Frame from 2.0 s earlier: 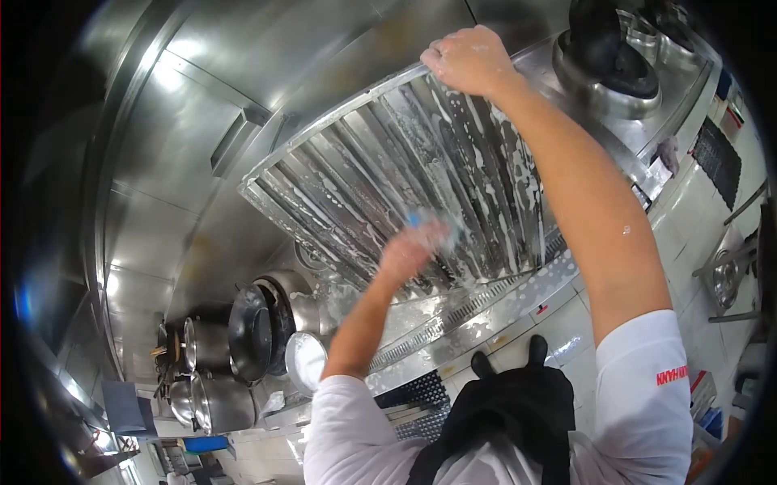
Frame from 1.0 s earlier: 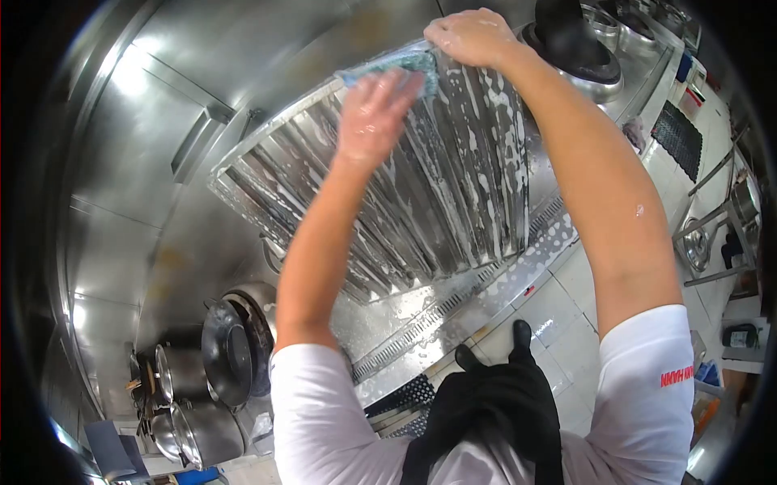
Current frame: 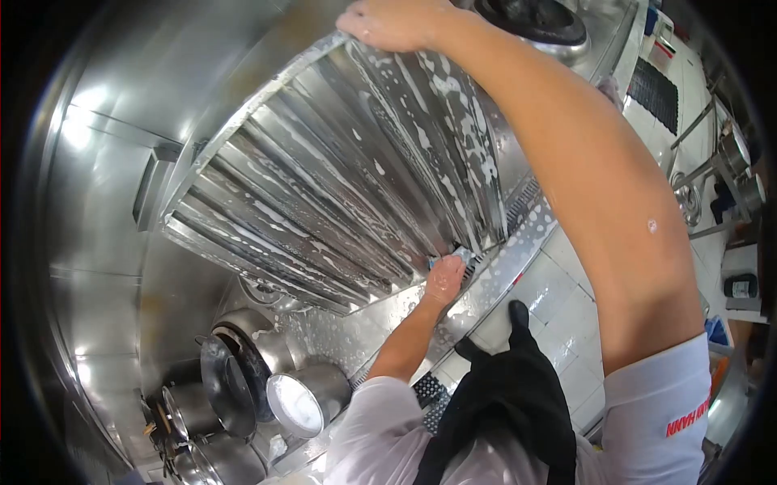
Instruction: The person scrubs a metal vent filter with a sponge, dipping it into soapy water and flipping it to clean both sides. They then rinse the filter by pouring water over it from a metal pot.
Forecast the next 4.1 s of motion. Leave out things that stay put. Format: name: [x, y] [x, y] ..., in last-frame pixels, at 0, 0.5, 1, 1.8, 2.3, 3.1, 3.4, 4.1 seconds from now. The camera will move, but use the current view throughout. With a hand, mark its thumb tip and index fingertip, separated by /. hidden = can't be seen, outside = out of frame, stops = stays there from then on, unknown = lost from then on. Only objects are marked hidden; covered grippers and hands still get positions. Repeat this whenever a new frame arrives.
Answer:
metal baffle vent filter: [346, 182] [361, 174] [353, 177] [320, 202] [271, 267] [371, 224] [363, 213] [346, 212]
blue-green sponge: [452, 261] [413, 117] [384, 56] [424, 189] [316, 234] [189, 300] [182, 291] [183, 273]
left hand: [456, 270]/[460, 261] [437, 153]/[446, 133] [403, 100]/[417, 75] [432, 216]/[441, 195] [276, 391]/[274, 392] [199, 299]/[181, 292] [187, 281]/[168, 283] [205, 278]/[181, 270]
right hand: [359, 33]/[368, 33] [373, 22]/[381, 29] [362, 18]/[364, 28] [355, 7]/[356, 7] [175, 209]/[206, 154] [178, 292]/[185, 243] [181, 286]/[184, 241] [184, 272]/[192, 229]

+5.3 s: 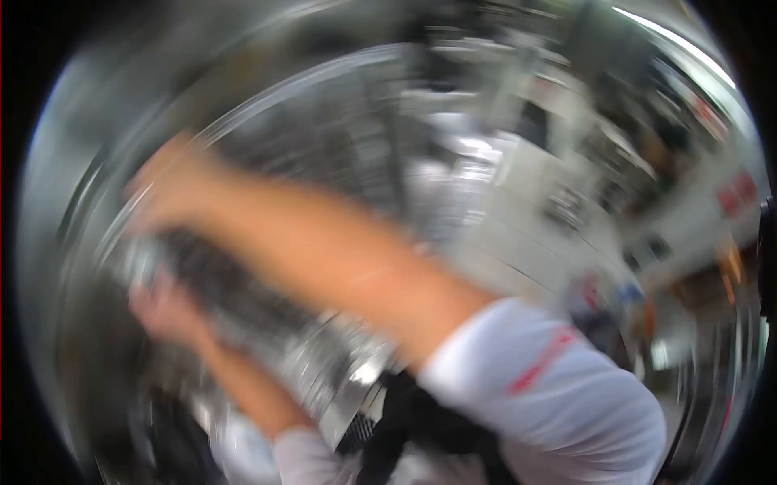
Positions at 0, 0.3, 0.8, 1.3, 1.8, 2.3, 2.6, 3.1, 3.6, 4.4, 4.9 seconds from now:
metal baffle vent filter: [297, 206] [305, 194] [307, 199] [290, 204] [276, 229] [279, 221] [263, 264] [270, 293] [265, 270] [289, 240] [275, 241]
blue-green sponge: [143, 263] [281, 341] [127, 251] [289, 344] [295, 363] [269, 333] [273, 315] [231, 445] [206, 400] [161, 224] [220, 267]
left hand: [162, 264]/[163, 277] [282, 331]/[275, 336] [145, 243]/[140, 258] [291, 343]/[288, 345] [307, 364]/[298, 363] [260, 345]/[257, 348] [292, 314]/[282, 314] [243, 454]/[216, 441] [262, 437]/[245, 429] [171, 226]/[151, 218] [234, 278]/[217, 257]
right hand: [141, 226]/[156, 196] [140, 224]/[155, 186] [139, 224]/[158, 186] [136, 226]/[157, 183] [139, 264]/[155, 209] [128, 243]/[154, 187] [129, 277]/[144, 203] [146, 236]/[160, 147] [151, 220]/[165, 156] [173, 222]/[192, 158] [153, 193]/[186, 150]

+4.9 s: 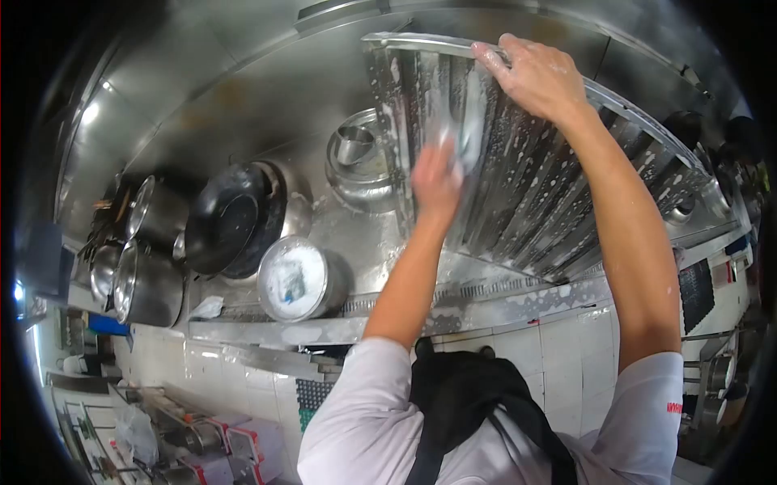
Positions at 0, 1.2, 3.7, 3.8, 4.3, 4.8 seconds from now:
metal baffle vent filter: [522, 170] [517, 169] [580, 165] [583, 169] [568, 174] [559, 175]
blue-green sponge: [447, 145] [452, 198] hidden [332, 200] [519, 89] [523, 77]
left hand: [448, 162]/[453, 137] [452, 206]/[452, 184] [324, 227]/[319, 215] [348, 202]/[342, 190] [516, 103]/[522, 73] [511, 93]/[517, 65]
right hand: [473, 52]/[508, 52] [482, 63]/[518, 61] [558, 76]/[578, 82] [565, 76]/[578, 73] [560, 69]/[581, 75] [558, 68]/[580, 74]

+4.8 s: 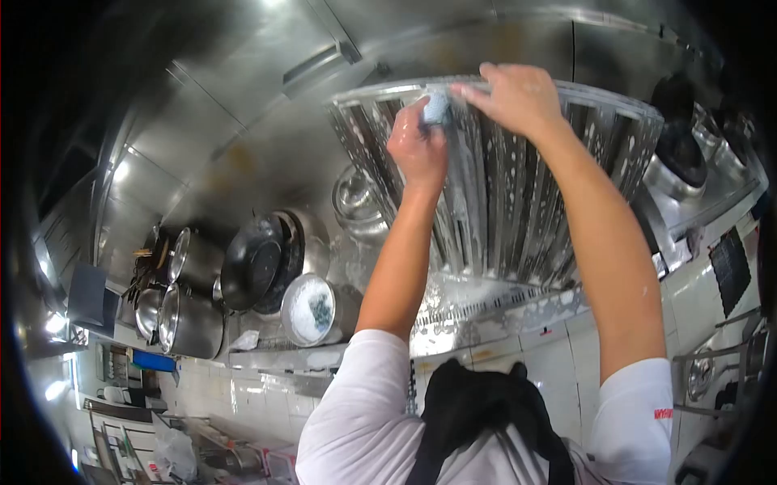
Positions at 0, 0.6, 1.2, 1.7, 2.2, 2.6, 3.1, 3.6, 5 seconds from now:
metal baffle vent filter: [492, 188] [483, 173] [476, 176] [458, 180] [466, 188] [472, 195] [500, 183] [497, 190] [460, 184]
blue-green sponge: [435, 108] [469, 270] [464, 210] [424, 265] [428, 216] [433, 143] [440, 137] [425, 116] [467, 277]
left hand: [428, 127]/[424, 100] [467, 272]/[467, 264] [464, 219]/[463, 211] [416, 276]/[414, 267] unknown

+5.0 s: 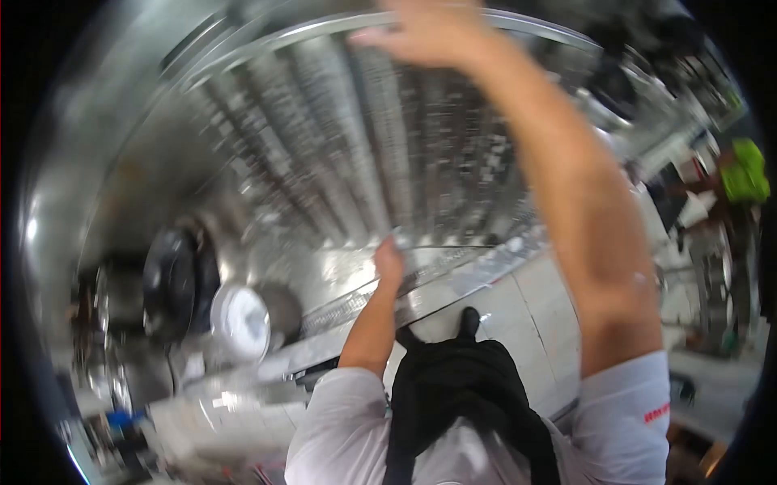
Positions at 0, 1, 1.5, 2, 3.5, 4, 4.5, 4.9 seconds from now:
metal baffle vent filter: [388, 139] [401, 150] [447, 147] [422, 127] [398, 138] [377, 145] [388, 144] [403, 149]
blue-green sponge: [398, 240] [295, 163] [433, 45] [429, 154] [427, 144] [280, 258] [234, 315] [492, 45]
left hand: [395, 247]/[393, 236] [295, 169]/[269, 153] [430, 59]/[425, 30] [428, 171]/[423, 158] [427, 160]/[424, 145] [298, 274]/[279, 266] [244, 304]/[237, 302] [490, 67]/[483, 44]
right hand: [358, 38]/[394, 19] [448, 3]/[479, 15] [456, 13]/[479, 12] [457, 12]/[486, 10] [456, 16]/[482, 1] [474, 42]/[500, 10] [486, 16]/[510, 12] outside/[514, 15]

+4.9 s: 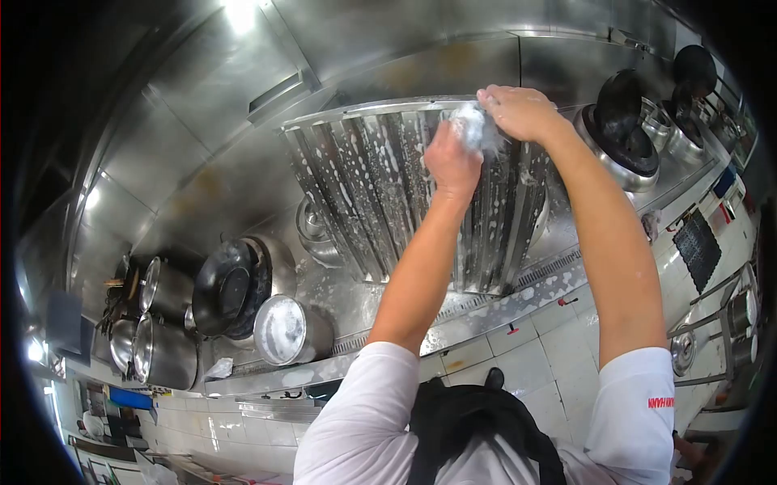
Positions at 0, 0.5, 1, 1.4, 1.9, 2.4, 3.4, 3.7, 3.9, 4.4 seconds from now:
metal baffle vent filter: [419, 200] [432, 198] [432, 189] [438, 192] [447, 185] [447, 191] [437, 184] [435, 184] [424, 190] [365, 199]
blue-green sponge: [471, 127] [478, 141] [472, 290] [473, 128] [529, 140] [525, 136] [514, 128] [499, 268] [495, 287] [275, 320]
left hand: [472, 143]/[464, 128] [475, 136]/[478, 123] [464, 294]/[467, 282] [472, 141]/[473, 121] [526, 146]/[525, 128] [523, 151]/[524, 132] [510, 145]/[505, 144] [492, 275]/[492, 271] [489, 293]/[486, 290] [284, 317]/[279, 314]
right hand: [481, 91]/[494, 100] [486, 103]/[499, 100] [480, 108]/[496, 105] [489, 105]/[505, 103] [505, 98]/[521, 111] [505, 98]/[525, 106] [519, 83]/[521, 93] [514, 89]/[521, 98] [504, 105]/[521, 101] [330, 131]/[356, 99]

